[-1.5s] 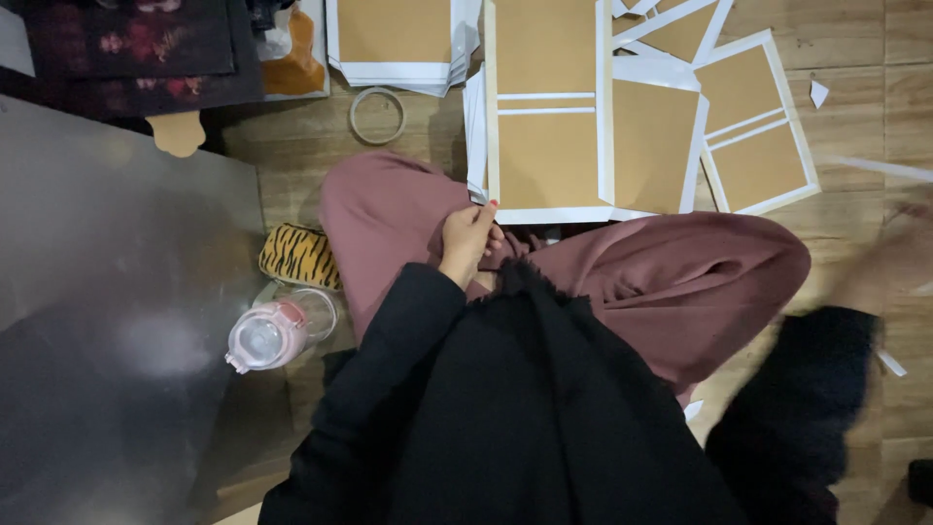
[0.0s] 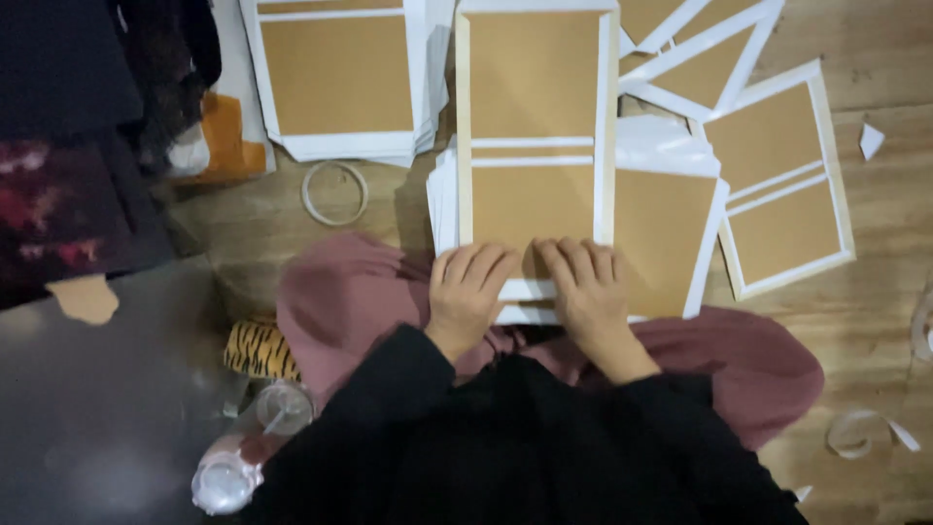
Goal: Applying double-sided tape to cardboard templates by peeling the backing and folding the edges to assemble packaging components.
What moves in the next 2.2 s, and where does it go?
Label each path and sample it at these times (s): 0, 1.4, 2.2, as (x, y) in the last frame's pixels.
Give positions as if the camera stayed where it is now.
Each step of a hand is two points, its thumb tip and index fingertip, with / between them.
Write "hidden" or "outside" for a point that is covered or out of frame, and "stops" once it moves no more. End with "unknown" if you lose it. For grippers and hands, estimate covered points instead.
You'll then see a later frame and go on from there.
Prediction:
brown cardboard template with white taped edges: (535, 152) (534, 175) (545, 145)
left hand: (509, 273)/(521, 250) (520, 293)/(521, 257) (498, 64)/(459, 11)
right hand: (564, 264)/(538, 239) (553, 288)/(537, 250) (602, 60)/(631, 6)

